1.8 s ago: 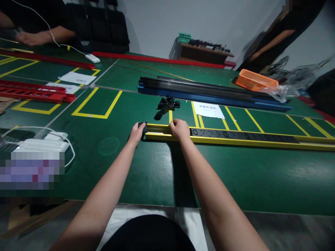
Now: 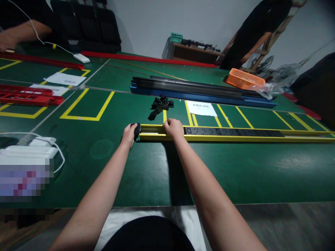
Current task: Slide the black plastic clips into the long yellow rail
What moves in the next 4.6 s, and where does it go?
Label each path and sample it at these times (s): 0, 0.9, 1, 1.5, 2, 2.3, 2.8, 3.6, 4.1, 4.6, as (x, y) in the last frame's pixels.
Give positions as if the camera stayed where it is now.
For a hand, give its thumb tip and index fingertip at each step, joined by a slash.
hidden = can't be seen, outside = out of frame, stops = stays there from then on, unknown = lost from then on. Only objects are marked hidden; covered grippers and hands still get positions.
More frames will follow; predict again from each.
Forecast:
right hand: (166, 122)/(167, 125) (166, 122)/(167, 126) (166, 122)/(167, 126) (166, 122)/(167, 126) (166, 122)/(167, 126) (166, 122)/(167, 125) (158, 126)/(161, 128) stops

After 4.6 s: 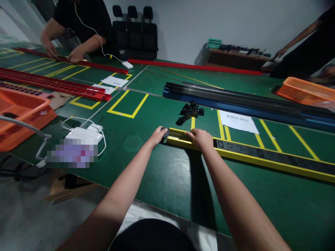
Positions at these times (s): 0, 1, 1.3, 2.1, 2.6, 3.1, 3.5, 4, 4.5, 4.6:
black plastic clip: (165, 132) (164, 134) (165, 133) (165, 132) (172, 133) (170, 132) (169, 131) (173, 134) (213, 142) (212, 141)
left hand: (167, 129)/(166, 132) (167, 130)/(166, 131) (167, 130)/(166, 131) (160, 123)/(159, 116) (174, 142)/(170, 121) (172, 144)/(172, 126) (172, 143)/(172, 128) stops
right hand: (186, 132)/(191, 137) (187, 132)/(191, 136) (186, 132)/(190, 136) (187, 131)/(190, 136) (186, 130)/(190, 136) (166, 132)/(176, 126) (167, 131)/(174, 126) (179, 135)/(185, 125) (205, 141)/(219, 132) (207, 142)/(220, 132)

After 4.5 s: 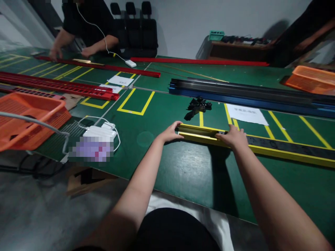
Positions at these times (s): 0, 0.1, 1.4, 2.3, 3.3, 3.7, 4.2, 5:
black plastic clip: (189, 116) (189, 116) (190, 113) (170, 121) (175, 128) stops
left hand: (183, 138)/(184, 124) (183, 138)/(183, 123) (191, 120)/(194, 111) (177, 126)/(169, 115) (177, 124)/(176, 126) unknown
right hand: (215, 133)/(229, 124) (217, 134)/(230, 124) (221, 131)/(227, 135) (220, 131)/(226, 135) (220, 131)/(226, 135) (220, 131)/(226, 136) (220, 131)/(226, 135) (222, 133)/(224, 133)

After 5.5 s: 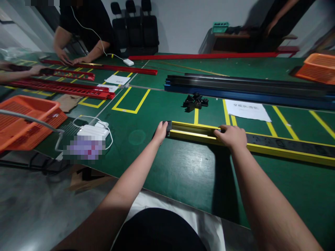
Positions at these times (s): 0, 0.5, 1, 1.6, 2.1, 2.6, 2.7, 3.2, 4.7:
black plastic clip: (168, 126) (168, 126) (168, 127) (171, 125) (177, 126) (175, 125) (175, 125) (176, 126) (220, 131)
left hand: (167, 121)/(168, 124) (166, 122)/(167, 124) (168, 122)/(169, 125) (168, 120)/(166, 119) (180, 128)/(175, 113) (178, 137)/(170, 115) (178, 137)/(171, 115) (178, 137)/(175, 120) (178, 138)/(176, 123)
right hand: (215, 131)/(220, 130) (216, 131)/(220, 130) (212, 130)/(218, 131) (212, 128)/(219, 132) (212, 128)/(219, 133) (170, 124)/(181, 122) (170, 123)/(181, 122) (175, 123)/(182, 123) (217, 131)/(218, 129)

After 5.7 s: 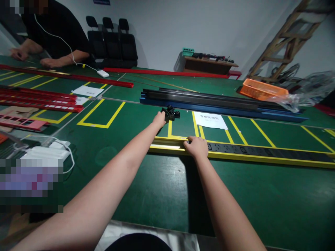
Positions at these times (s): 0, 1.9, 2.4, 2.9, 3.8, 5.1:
black plastic clip: (164, 114) (134, 138) (138, 141) stops
left hand: (166, 123)/(165, 116) (135, 134)/(136, 133) (140, 137)/(141, 137) (141, 137)/(141, 137) (145, 139)/(142, 138) (145, 138)/(142, 138)
right hand: (187, 142)/(189, 143) (165, 139)/(167, 135) (164, 140)/(168, 139) (165, 140)/(169, 139) stops

